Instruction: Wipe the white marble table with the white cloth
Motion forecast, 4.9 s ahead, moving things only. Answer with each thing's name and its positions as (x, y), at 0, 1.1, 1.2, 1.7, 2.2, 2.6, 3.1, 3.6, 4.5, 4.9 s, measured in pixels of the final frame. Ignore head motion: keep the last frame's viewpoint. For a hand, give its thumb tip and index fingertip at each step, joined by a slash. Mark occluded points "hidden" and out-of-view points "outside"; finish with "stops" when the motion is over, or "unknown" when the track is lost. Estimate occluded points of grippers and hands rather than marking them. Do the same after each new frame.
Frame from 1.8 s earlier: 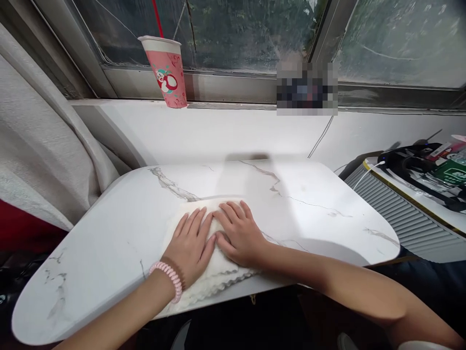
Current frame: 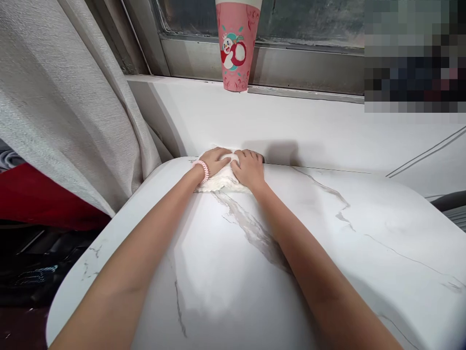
white cloth: (227, 175) (152, 292) (150, 315) (222, 334) (245, 218) (268, 184) (271, 193) (282, 257) (303, 224) (295, 187)
left hand: (229, 159)/(231, 154) (153, 262)/(165, 233) (154, 279)/(165, 245) (219, 315)/(227, 267) (242, 203)/(241, 190) (270, 168)/(268, 163) (272, 182)/(271, 174) (286, 243)/(280, 221) (305, 210)/(297, 194) (300, 173)/(297, 166)
right hand: (235, 160)/(233, 157) (158, 277)/(163, 239) (158, 298)/(164, 253) (225, 301)/(218, 284) (250, 201)/(241, 195) (275, 169)/(268, 165) (281, 181)/(272, 177) (297, 241)/(281, 227) (311, 204)/(299, 197) (304, 171)/(296, 167)

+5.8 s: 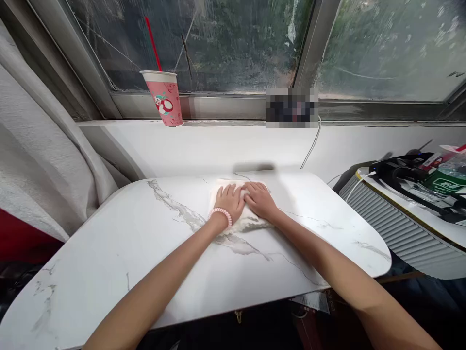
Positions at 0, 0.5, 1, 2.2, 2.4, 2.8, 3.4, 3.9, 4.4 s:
white cloth: (242, 206) (284, 278) (273, 221) (267, 189) (279, 199) (295, 237) (260, 259) (220, 200) (211, 188)
left hand: (241, 198)/(240, 189) (284, 266)/(274, 236) (275, 212)/(272, 196) (267, 182)/(264, 173) (278, 191)/(274, 181) (297, 230)/(291, 211) (258, 240)/(257, 228) (219, 187)/(221, 183) (210, 176)/(211, 174)
right hand: (247, 195)/(241, 192) (285, 249)/(272, 237) (279, 203)/(272, 198) (273, 174)/(271, 174) (283, 183)/(281, 183) (304, 218)/(300, 214) (269, 229)/(263, 224) (228, 186)/(226, 184) (218, 174)/(216, 172)

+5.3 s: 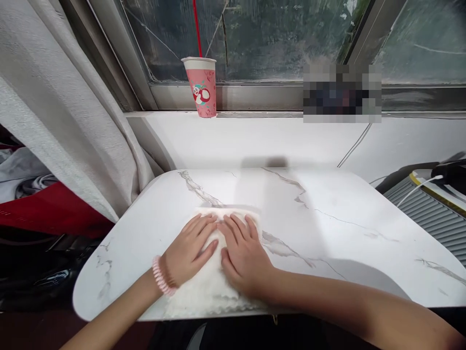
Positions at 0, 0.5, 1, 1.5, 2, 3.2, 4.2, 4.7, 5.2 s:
white cloth: (216, 264) (197, 218) (194, 190) (186, 183) (166, 194) (183, 275) (234, 189) (251, 251) (278, 246)
left hand: (216, 240)/(224, 227) (191, 201)/(201, 193) (191, 175)/(196, 172) (183, 170)/(187, 167) (161, 179)/(169, 175) (176, 250)/(183, 227) (231, 176)/(233, 172) (250, 236)/(247, 216) (278, 233)/(272, 212)
right hand: (223, 251)/(216, 226) (195, 210)/(199, 192) (195, 181)/(194, 174) (187, 174)/(187, 168) (167, 185)/(170, 178) (183, 263)/(179, 236) (237, 182)/(232, 175) (256, 241)/(246, 222) (280, 234)/(265, 215)

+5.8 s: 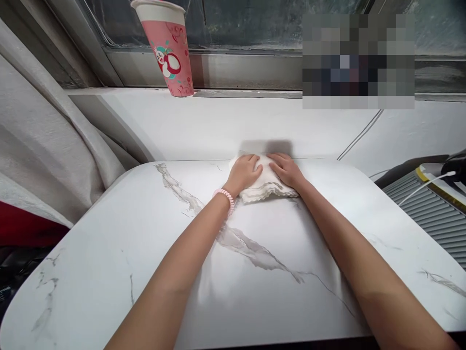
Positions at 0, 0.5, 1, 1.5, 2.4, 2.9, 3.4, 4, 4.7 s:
white cloth: (265, 180) (276, 202) (317, 282) (296, 220) (297, 185) (327, 276) (309, 248) (269, 181) (263, 216)
left hand: (261, 165)/(261, 160) (271, 191)/(271, 179) (321, 275)/(314, 239) (301, 209)/(299, 194) (296, 174)/(295, 166) (329, 267)/(324, 236) (314, 239)/(312, 215) (266, 169)/(271, 162) (262, 206)/(265, 193)
right hand: (271, 162)/(266, 156) (282, 191)/(276, 175) (325, 261)/(315, 230) (307, 205)/(297, 187) (303, 169)/(296, 161) (334, 253)/(323, 222) (318, 222)/(306, 202) (274, 165)/(271, 158) (272, 198)/(267, 185)

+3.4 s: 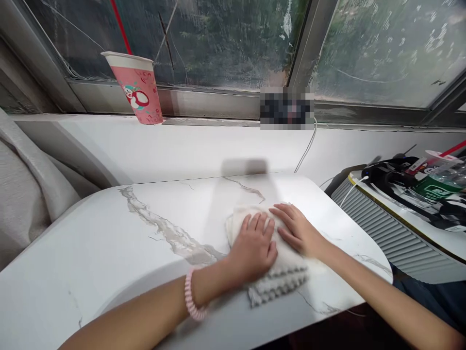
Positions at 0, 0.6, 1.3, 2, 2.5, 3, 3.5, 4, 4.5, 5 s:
white cloth: (273, 253) (239, 196) (232, 229) (217, 298) (189, 220) (179, 200) (169, 219) outside (113, 263) (133, 209)
left hand: (276, 243)/(274, 222) (234, 185)/(239, 179) (230, 219)/(233, 207) (215, 304)/(229, 271) (188, 207)/(195, 199) (176, 187)/(183, 181) (166, 207)/(175, 199) (113, 335)/(143, 289) (105, 246)/(129, 228) (126, 198)/(141, 190)
right hand: (278, 228)/(268, 211) (242, 181)/(240, 175) (240, 211)/(236, 200) (233, 287)/(220, 256) (199, 204)/(196, 195) (188, 186)/(186, 179) (180, 204)/(179, 193) (133, 332)/(147, 278) (116, 247)/(121, 224) (136, 198)/(139, 190)

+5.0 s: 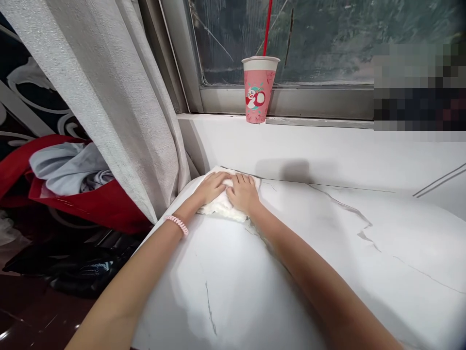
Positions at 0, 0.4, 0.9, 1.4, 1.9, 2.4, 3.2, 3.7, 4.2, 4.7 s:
white cloth: (226, 195) (218, 189) (199, 215) (183, 341) (213, 216) (237, 194) (263, 292) (302, 309) (284, 205) (286, 197)
left hand: (224, 185)/(233, 180) (217, 178)/(225, 174) (195, 208)/(205, 198) (180, 310)/(198, 275) (211, 204)/(218, 196) (234, 182)/(239, 177) (258, 277)/(261, 250) (298, 290)/(302, 257) (283, 194)/(287, 184) (285, 186)/(288, 179)
right hand: (231, 186)/(231, 179) (223, 179)/(224, 174) (202, 209)/(205, 196) (187, 321)/(193, 270) (215, 206)/(215, 196) (242, 184)/(238, 176) (271, 283)/(259, 251) (306, 282)/(290, 259) (290, 188)/(283, 186) (295, 183)/(288, 178)

